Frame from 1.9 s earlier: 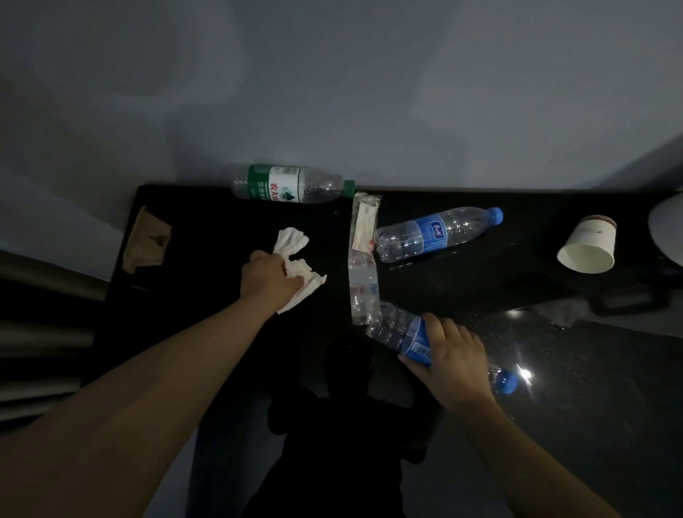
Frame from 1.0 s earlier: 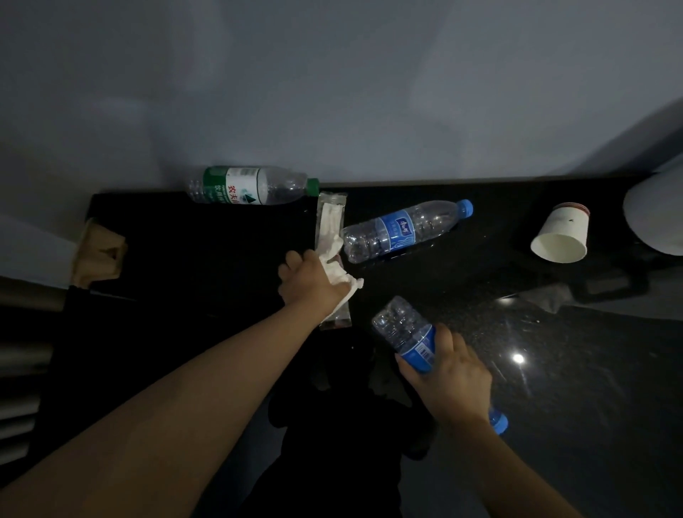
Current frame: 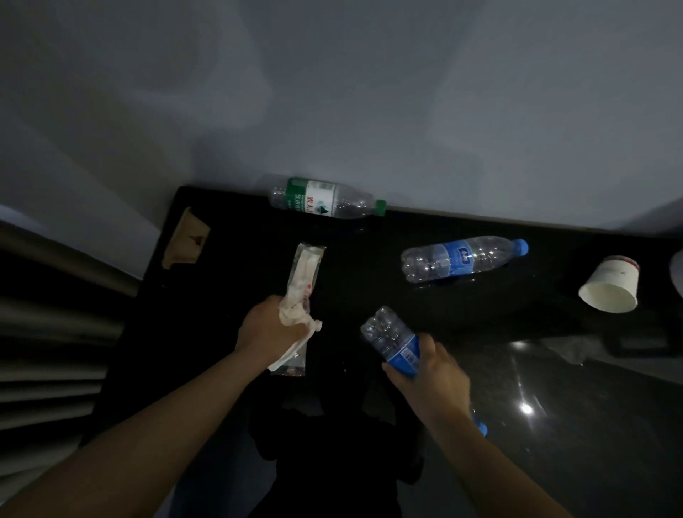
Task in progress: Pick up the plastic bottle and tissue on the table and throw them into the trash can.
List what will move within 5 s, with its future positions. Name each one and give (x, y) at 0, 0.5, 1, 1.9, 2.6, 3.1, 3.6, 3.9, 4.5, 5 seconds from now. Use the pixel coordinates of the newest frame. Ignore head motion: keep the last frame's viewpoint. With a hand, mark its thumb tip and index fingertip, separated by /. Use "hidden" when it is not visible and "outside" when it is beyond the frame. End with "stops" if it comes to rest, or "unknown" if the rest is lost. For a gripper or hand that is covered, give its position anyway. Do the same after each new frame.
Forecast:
clear plastic bottle with blue label: (418, 368) (354, 352) (342, 346) (446, 451) hidden hidden hidden hidden hidden hidden
crumpled white tissue: (296, 321) (198, 263) (187, 245) (294, 352) outside hidden hidden hidden hidden hidden
long clear plastic wrapper: (301, 299) (200, 230) (184, 214) (311, 295) hidden hidden hidden hidden hidden hidden
brown cardboard piece: (187, 239) (187, 239) (227, 267) (333, 342) outside hidden hidden hidden hidden hidden
left hand: (310, 322)/(293, 308) (216, 266)/(194, 241) (198, 244)/(192, 244) (318, 353)/(316, 348) outside unknown
right hand: (385, 363)/(416, 334) (320, 357)/(351, 323) (308, 347)/(343, 317) (412, 412)/(450, 399) unknown

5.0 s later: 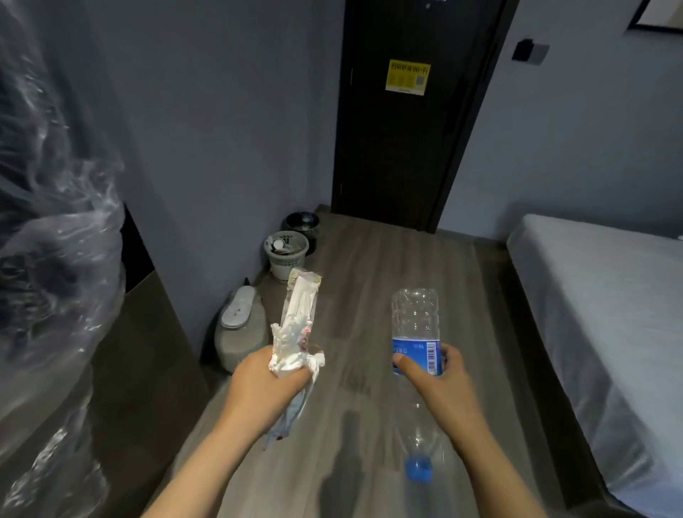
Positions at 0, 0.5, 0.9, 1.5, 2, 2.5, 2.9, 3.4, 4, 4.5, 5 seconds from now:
clear plastic bottle with blue label: (417, 380) (409, 248) (379, 193) (357, 166) (332, 170) (314, 187) (308, 209) (291, 234) (291, 235) (305, 214) (297, 207)
crumpled white tissue: (292, 364) (339, 239) (316, 184) (310, 154) (292, 158) (283, 184) (288, 214) (285, 243) (281, 243) (286, 232) (283, 225)
long clear plastic wrapper: (298, 315) (333, 218) (313, 172) (305, 147) (288, 151) (281, 177) (284, 207) (279, 235) (278, 236) hidden hidden
left hand: (306, 366)/(300, 374) (342, 247)/(341, 248) (325, 188)/(320, 195) (313, 164)/(313, 159) (298, 162)/(295, 163) (288, 183)/(285, 184) (293, 210)/(290, 213) (282, 239)/(282, 237) (282, 235)/(272, 242) (287, 226)/(278, 228) (286, 212)/(280, 215)
right hand: (398, 353)/(426, 339) (397, 232)/(404, 232) (371, 179)/(373, 187) (348, 154)/(352, 161) (325, 164)/(331, 167) (307, 182)/(315, 188) (303, 208)/(305, 210) (288, 233)/(292, 235) (288, 233)/(290, 235) (304, 211)/(309, 214) (301, 202)/(305, 206)

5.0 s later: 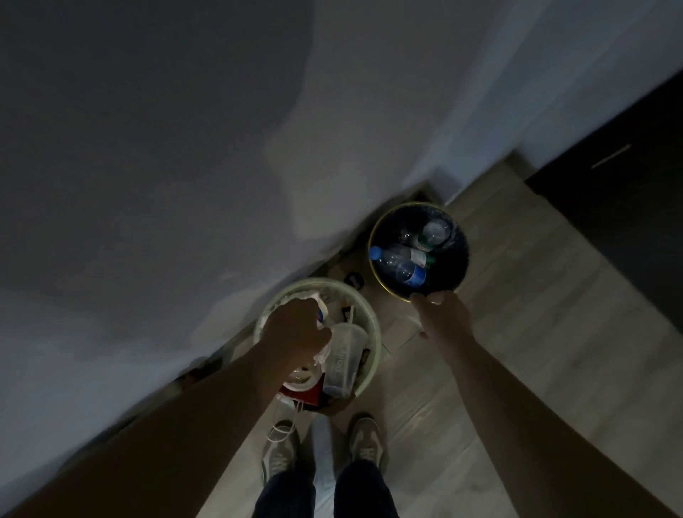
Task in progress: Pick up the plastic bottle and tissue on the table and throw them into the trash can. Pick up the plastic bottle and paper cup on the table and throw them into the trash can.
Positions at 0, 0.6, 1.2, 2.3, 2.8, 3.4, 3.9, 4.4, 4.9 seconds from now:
left hand: (328, 324)/(315, 305) outside/(124, 406) unknown
right hand: (412, 293)/(422, 298) outside/(532, 371) unknown

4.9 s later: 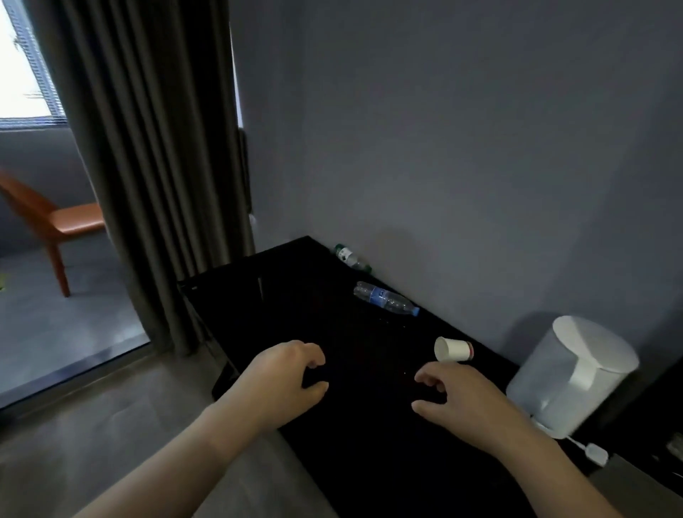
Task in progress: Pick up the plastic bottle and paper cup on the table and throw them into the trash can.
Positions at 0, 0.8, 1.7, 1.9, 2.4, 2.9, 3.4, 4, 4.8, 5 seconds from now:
clear plastic bottle with blue label: (384, 299) (384, 299) (383, 298) (379, 304) (390, 300) (430, 317) outside hidden hidden hidden
white paper cup: (452, 350) (452, 350) (450, 349) (452, 349) (451, 342) (489, 381) outside hidden hidden hidden
left hand: (334, 381)/(333, 357) (389, 290)/(394, 283) (387, 299)/(390, 293) (384, 307)/(386, 300) (392, 303)/(394, 294) (429, 322)/(441, 306) outside unknown
right hand: (409, 403)/(407, 375) (442, 320)/(453, 316) (438, 337)/(462, 341) (438, 338)/(465, 338) (438, 329)/(473, 332) (472, 371)/(504, 362) outside unknown

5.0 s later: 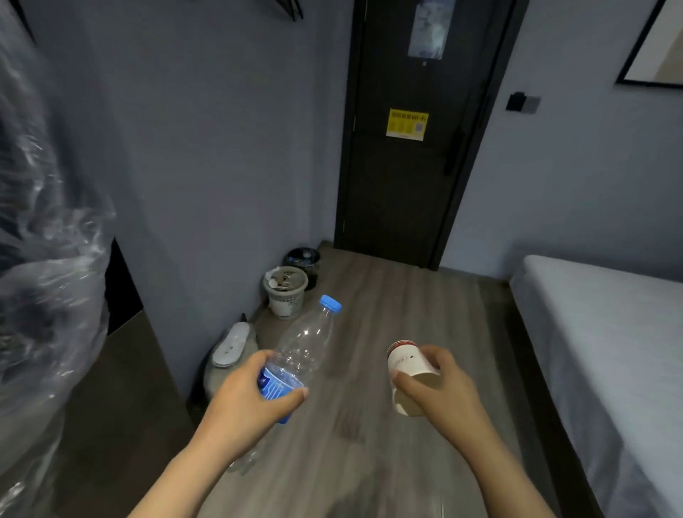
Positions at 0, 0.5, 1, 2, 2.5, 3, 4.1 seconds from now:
clear plastic bottle with blue label: (284, 380) (288, 266) (280, 221) (276, 193) (277, 210) (278, 232) (304, 206)
white paper cup: (411, 377) (367, 266) (340, 226) (312, 208) (300, 235) (288, 256) hidden
left hand: (306, 393)/(287, 370) (302, 272)/(289, 258) (289, 227)/(280, 221) (282, 197)/(271, 200) (282, 220)/(272, 223) (282, 242)/(272, 244) (301, 216)/(296, 215)
right hand: (395, 371)/(412, 350) (356, 262)/(371, 254) (332, 224)/(343, 218) (306, 205)/(314, 206) (295, 232)/(301, 235) (287, 255)/(293, 256) (319, 221)/(320, 222)

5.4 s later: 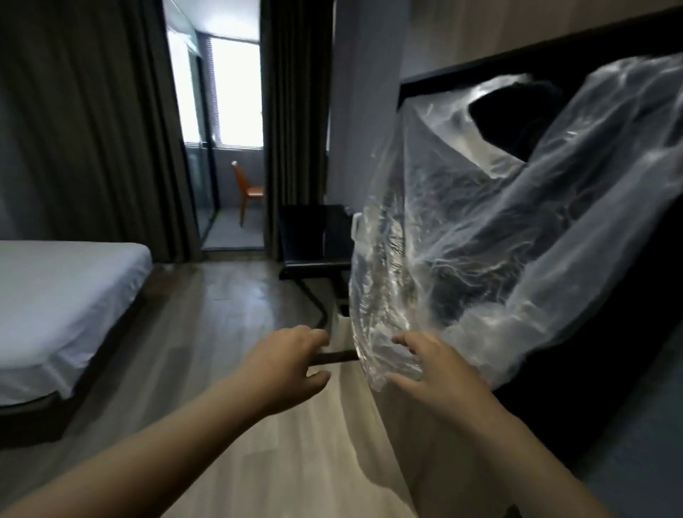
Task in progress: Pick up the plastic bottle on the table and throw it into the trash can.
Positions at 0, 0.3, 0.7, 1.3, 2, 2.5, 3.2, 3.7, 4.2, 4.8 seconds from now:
left hand: (335, 365)/(332, 344) (289, 281)/(283, 260) (273, 234)/(267, 219) (276, 193)/(273, 185) (276, 180)/(275, 176) (279, 174)/(280, 171) (308, 181)/(312, 180) (315, 181)/(320, 180) (323, 189)/(327, 188) (322, 192)/(326, 192)
right hand: (385, 373)/(387, 336) (330, 279)/(329, 254) (296, 234)/(295, 217) (292, 193)/(293, 184) (290, 183)/(292, 178) (292, 181)/(296, 178) (321, 188)/(327, 188) (326, 193)/(334, 192) (343, 206)/(351, 206) (334, 209)/(342, 212)

